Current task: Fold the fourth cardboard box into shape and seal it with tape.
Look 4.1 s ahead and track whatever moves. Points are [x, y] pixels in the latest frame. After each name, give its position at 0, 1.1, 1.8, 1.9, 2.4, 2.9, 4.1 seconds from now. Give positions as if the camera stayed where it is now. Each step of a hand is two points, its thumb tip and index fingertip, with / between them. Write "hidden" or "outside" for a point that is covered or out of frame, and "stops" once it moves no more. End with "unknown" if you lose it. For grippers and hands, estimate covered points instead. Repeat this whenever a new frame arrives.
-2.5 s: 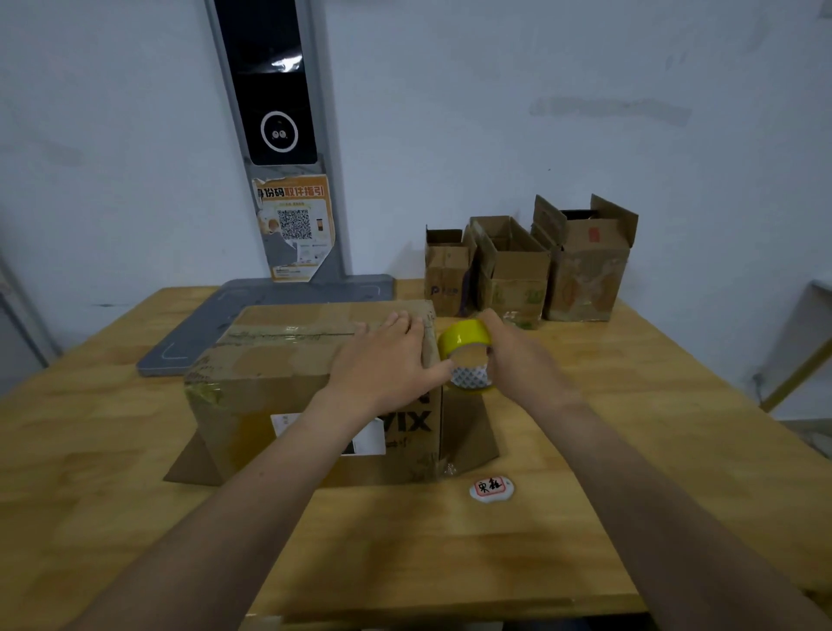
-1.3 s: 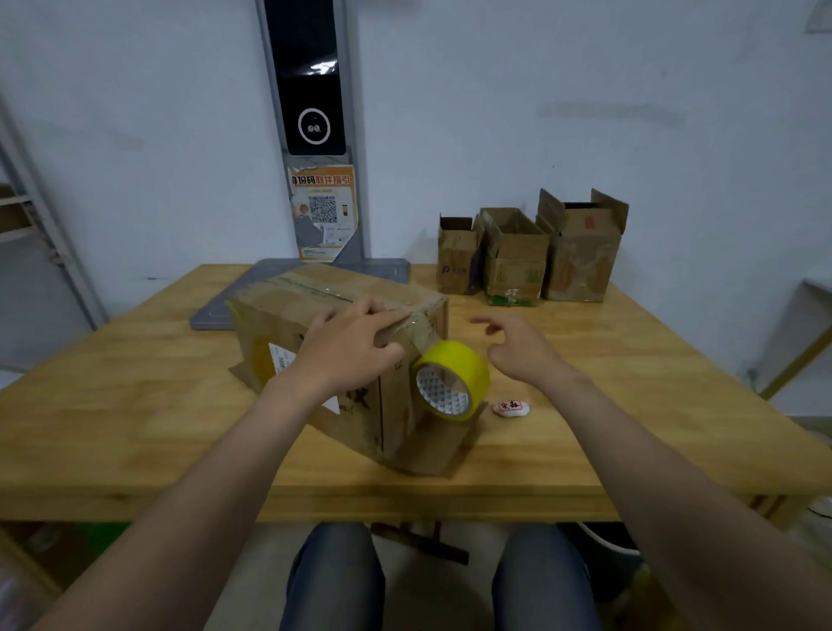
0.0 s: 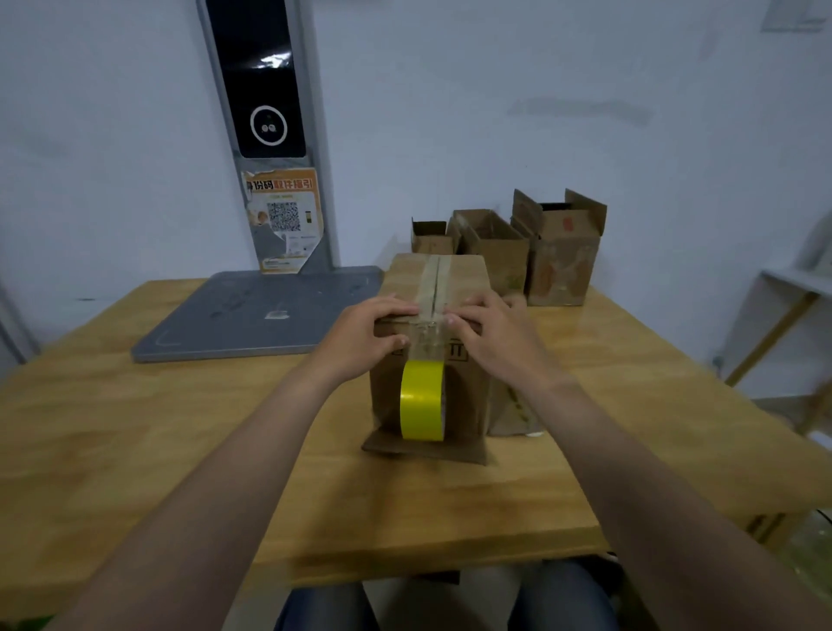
large cardboard box with black lettering: [433, 345] [427, 326] [432, 336] stops
yellow tape roll: [422, 399] [417, 381] [418, 396] [420, 396] [421, 398] [419, 399] [411, 413]
small white oval cutter: [517, 420] [517, 420] [517, 420] [517, 420] [552, 414] [505, 319] [485, 388]
left hand: [406, 342]/[419, 307] [426, 333]/[423, 348] [420, 347]/[431, 360] [422, 350]/[433, 359] [423, 353]/[435, 361] [420, 354]/[432, 365] [419, 375]/[424, 382]
right hand: [450, 313]/[446, 312] [409, 320]/[409, 291] [462, 288]/[460, 267] [510, 303]/[511, 286] [547, 417]/[557, 425] [493, 327]/[509, 326] [474, 391]/[477, 391]

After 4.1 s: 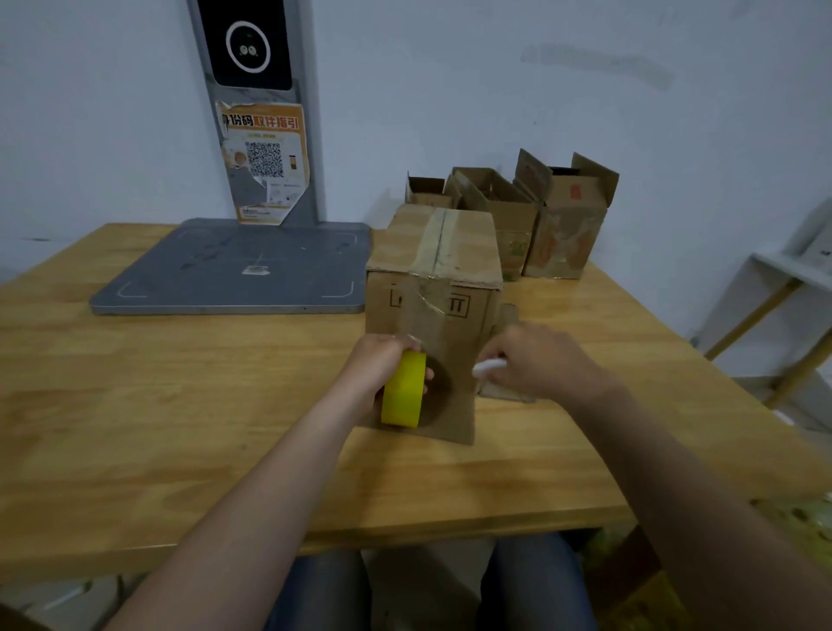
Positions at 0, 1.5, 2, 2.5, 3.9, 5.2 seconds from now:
large cardboard box with black lettering: [433, 310] [426, 301] [416, 307] [418, 313] stops
yellow tape roll: [404, 388] [343, 275] [326, 293] [436, 291] [482, 284] [538, 283]
small white oval cutter: [490, 368] [497, 411] stops
left hand: [415, 348]/[419, 355] [375, 245]/[348, 242] [356, 249]/[333, 251] [436, 240]/[454, 227] [438, 240]/[440, 247] [335, 255]/[331, 258]
right hand: [474, 369]/[476, 369] [392, 277]/[407, 247] [395, 324]/[397, 250] [422, 280]/[410, 312] [463, 279]/[484, 298] [533, 241]/[561, 285]

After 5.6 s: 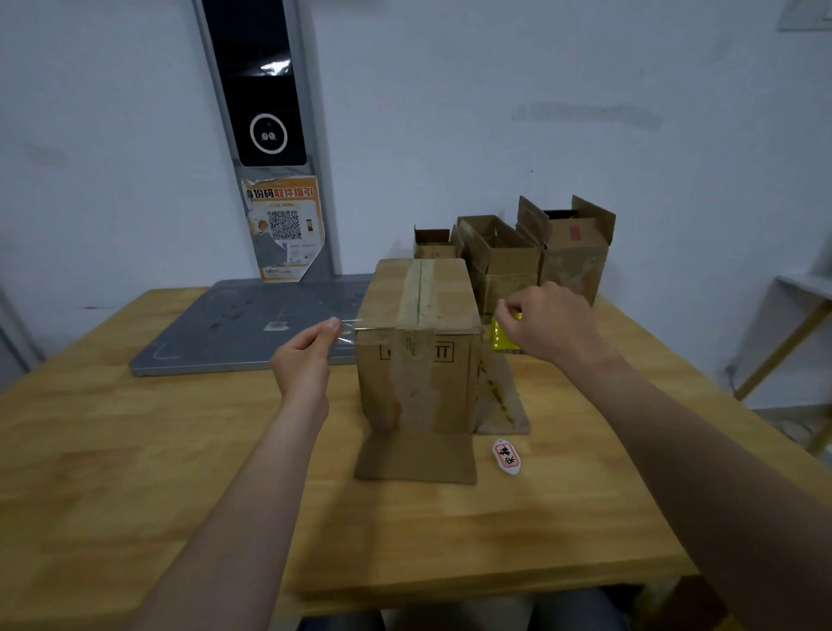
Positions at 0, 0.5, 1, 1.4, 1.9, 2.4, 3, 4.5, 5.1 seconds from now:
large cardboard box with black lettering: [419, 356] [416, 343] [417, 340] [410, 345] [406, 357] [404, 357] [398, 351] [393, 347] [374, 348]
yellow tape roll: [508, 332] [489, 328] [486, 327] [489, 343] [484, 350] [488, 350] [473, 354] [463, 355] [444, 359]
left hand: [337, 321]/[335, 323] [344, 313]/[354, 314] [354, 310]/[333, 310] [335, 325]/[323, 325] [377, 322]/[405, 300] [470, 360]/[468, 322] [359, 323]/[360, 303] [381, 335]/[376, 311] [401, 329]/[405, 310]
right hand: [502, 300]/[527, 333] [468, 298]/[466, 300] [469, 294]/[465, 301] [469, 302]/[483, 327] [467, 309]/[456, 320] [470, 308]/[459, 318] [458, 311]/[446, 315] [450, 316]/[438, 319] [424, 324]/[412, 310]

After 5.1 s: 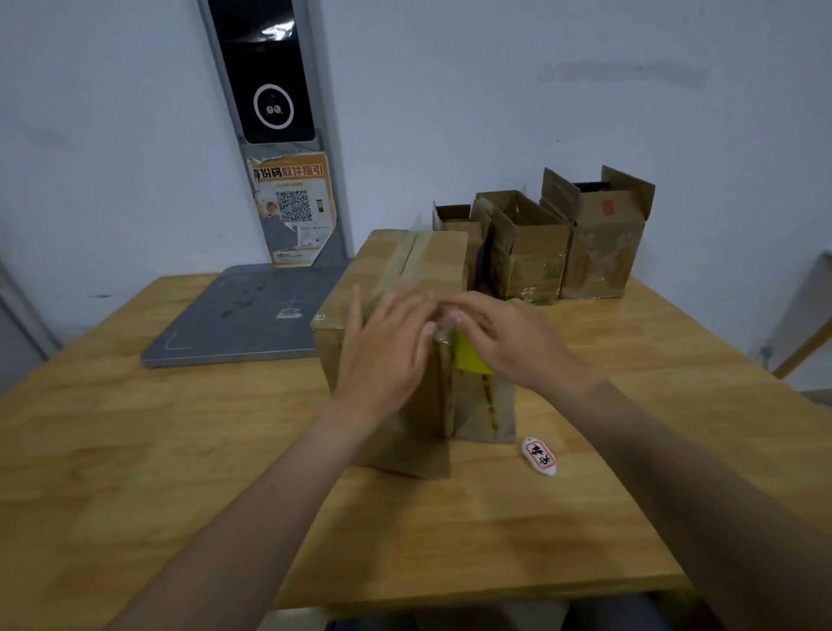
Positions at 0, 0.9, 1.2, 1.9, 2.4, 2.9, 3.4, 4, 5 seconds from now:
large cardboard box with black lettering: [395, 338] [393, 338] [398, 339] [412, 328] [424, 282] [413, 326] [416, 317] [418, 308] [427, 302]
yellow tape roll: [474, 351] [478, 339] [483, 375] [493, 381] [461, 346] [434, 338] [434, 335] [376, 350] [390, 344]
small white oval cutter: [538, 455] [538, 455] [538, 455] [538, 455] [538, 455] [538, 455] [538, 455] [538, 455] [526, 440]
left hand: [425, 318]/[429, 297] [438, 318]/[440, 297] [378, 324]/[331, 299] [370, 410]/[384, 387] [327, 174]/[367, 166] [432, 195]/[422, 205] [455, 297]/[444, 277] [416, 303]/[411, 320] [415, 291]/[425, 315]
right hand: [452, 313]/[437, 296] [452, 334]/[454, 303] [447, 338]/[410, 300] [467, 338]/[437, 293] [472, 271]/[481, 211] [460, 281]/[477, 245] [456, 249]/[483, 262] [432, 264]/[466, 259] [529, 439]/[540, 458]

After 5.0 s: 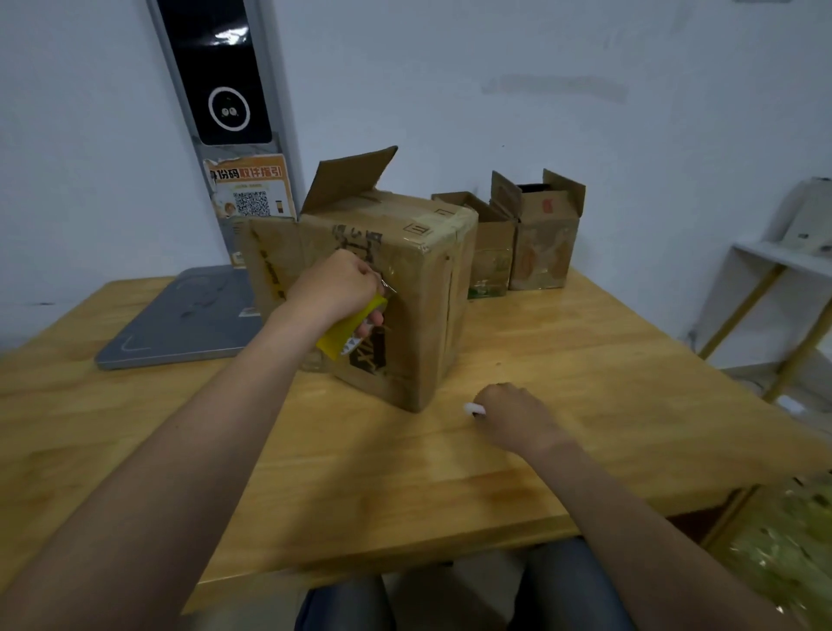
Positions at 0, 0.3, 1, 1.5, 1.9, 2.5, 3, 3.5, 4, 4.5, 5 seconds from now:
large cardboard box with black lettering: [383, 289] [383, 289] [383, 289] [383, 289] [383, 289] [380, 291] [384, 287] [383, 288] [383, 288] [387, 258] [410, 337]
yellow tape roll: [351, 327] [353, 328] [344, 338] [339, 348] [349, 348] [336, 320] [346, 347] [361, 364] [349, 354] [340, 300] [327, 308]
small white oval cutter: [477, 410] [469, 349] [386, 280] [411, 363] [424, 422] [424, 422] [424, 422] [459, 413] [517, 392] stops
left hand: [372, 277]/[382, 299] [374, 276]/[382, 300] [367, 279]/[373, 309] [352, 299]/[366, 318] [349, 294]/[367, 311] [335, 260]/[355, 280] [344, 292]/[365, 309] [376, 331]/[363, 324] [373, 351]/[356, 326] [373, 300]/[341, 276] [364, 286]/[336, 273]
right hand: [480, 409]/[489, 423] [462, 350]/[476, 354] [375, 277]/[395, 285] [404, 369]/[406, 370] [441, 401]/[420, 400] [386, 249]/[392, 230] [430, 294]/[447, 258] [457, 409]/[450, 402] [480, 341]/[480, 304] [440, 296]/[449, 273] [432, 291]/[438, 278]

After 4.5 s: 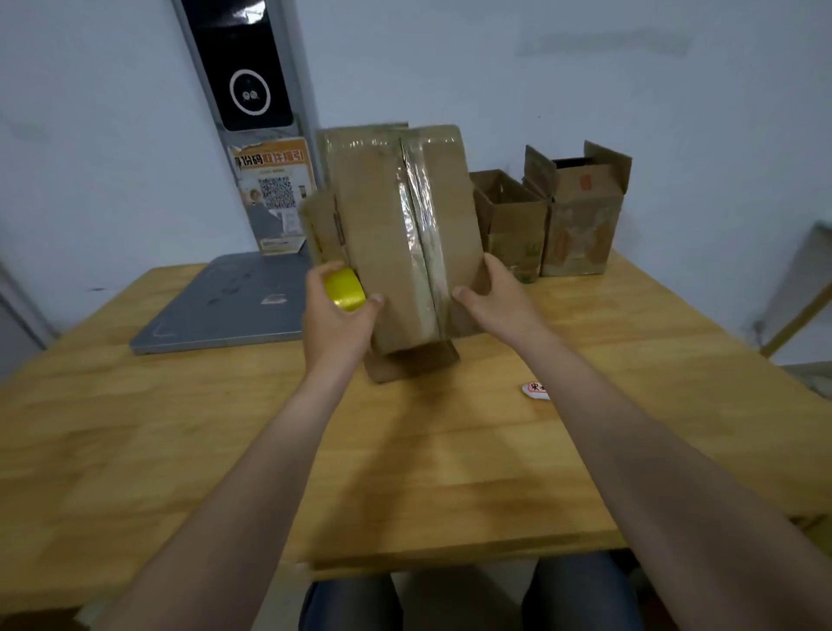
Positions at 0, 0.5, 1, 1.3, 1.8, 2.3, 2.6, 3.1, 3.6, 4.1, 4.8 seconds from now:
large cardboard box with black lettering: [397, 245] [419, 331] [421, 339] [421, 353] stops
yellow tape roll: [343, 290] [331, 299] [324, 285] [360, 259] [395, 284] [432, 313] [442, 323] [473, 325] [527, 330] [578, 336] [540, 310]
left hand: [379, 291]/[345, 265] [369, 275]/[341, 262] [352, 255]/[327, 241] [367, 219]/[367, 192] [398, 192]/[399, 169] [392, 266]/[359, 219] [388, 279]/[393, 272] [393, 285]/[393, 306] [375, 286]/[368, 315] [358, 287]/[350, 311] [331, 301]/[324, 319]
right hand: [453, 286]/[466, 260] [441, 281]/[451, 266] [441, 281]/[466, 262] [377, 255]/[375, 250] [394, 217]/[399, 278] [398, 296]/[422, 313] [401, 309]/[438, 322] [429, 314]/[470, 319] [465, 314]/[517, 329] [526, 302]/[576, 326] [528, 263]/[559, 310]

